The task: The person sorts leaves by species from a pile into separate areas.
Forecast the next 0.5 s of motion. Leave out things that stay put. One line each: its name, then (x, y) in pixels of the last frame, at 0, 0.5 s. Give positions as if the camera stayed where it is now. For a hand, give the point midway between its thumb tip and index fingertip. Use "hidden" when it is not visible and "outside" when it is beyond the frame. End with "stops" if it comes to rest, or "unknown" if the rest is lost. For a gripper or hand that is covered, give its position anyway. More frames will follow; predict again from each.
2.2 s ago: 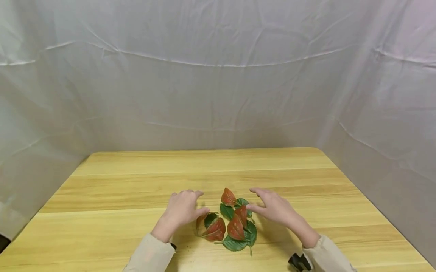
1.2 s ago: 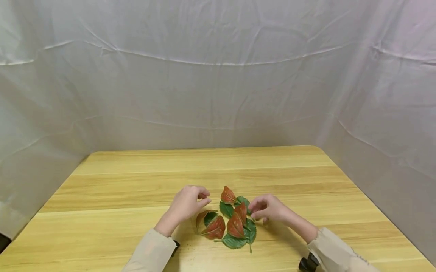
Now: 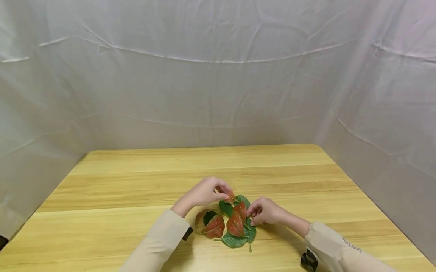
left hand: (232, 195) (240, 198)

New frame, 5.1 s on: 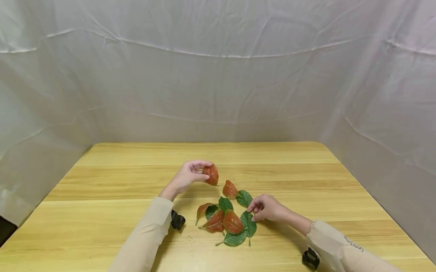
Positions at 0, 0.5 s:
red leaf: (211, 175) (201, 172)
left hand: (212, 172) (201, 168)

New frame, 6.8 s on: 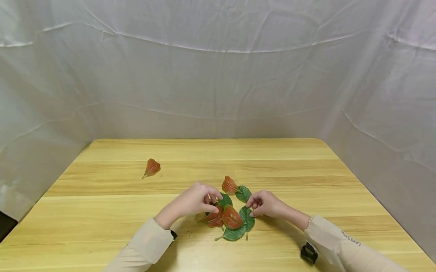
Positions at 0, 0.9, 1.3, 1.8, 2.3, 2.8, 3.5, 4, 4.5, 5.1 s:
green leaf: (247, 219) (247, 219) (248, 220) (249, 218) (254, 222) (260, 212) (264, 191) (259, 179) (256, 172) (255, 168)
left hand: (222, 205) (218, 214) (216, 215) (213, 215) stops
right hand: (250, 212) (250, 211) (247, 212) (249, 212) (254, 212) (261, 202) (265, 181) (261, 172) (259, 167) (259, 164)

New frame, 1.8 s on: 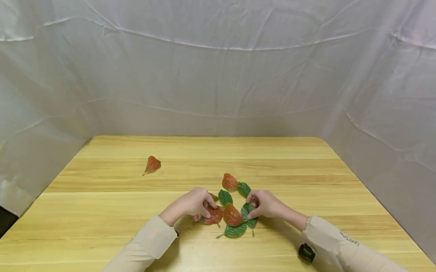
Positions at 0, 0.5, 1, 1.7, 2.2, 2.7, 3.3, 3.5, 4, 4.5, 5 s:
green leaf: (249, 216) (254, 220) (260, 211) (264, 190) (260, 178) (256, 170) stops
right hand: (249, 211) (254, 211) (261, 200) (265, 180) (262, 171) (260, 165) (259, 162) (258, 162) (260, 162) (262, 166) (262, 177)

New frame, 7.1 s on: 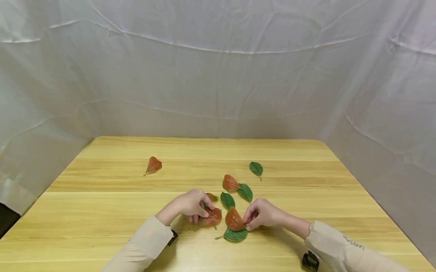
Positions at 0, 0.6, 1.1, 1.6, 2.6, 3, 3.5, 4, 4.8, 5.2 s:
red leaf: (234, 220) (234, 220) (234, 220) (234, 220) (232, 223) (239, 214) (237, 201) (230, 184) (215, 177) (205, 176)
left hand: (212, 212) (214, 205) (224, 202) (230, 205) (226, 212) (229, 206) (232, 196) (226, 187) (211, 180) (204, 175)

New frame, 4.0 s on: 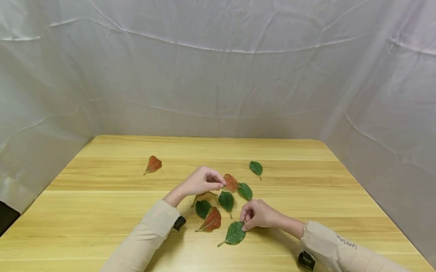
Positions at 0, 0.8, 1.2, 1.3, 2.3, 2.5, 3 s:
red leaf: (230, 184) (215, 177) (205, 176) (203, 176) (187, 166) (181, 163) (175, 159)
left hand: (226, 187) (211, 179) (204, 174) (203, 173) (186, 162) (181, 159) (173, 156)

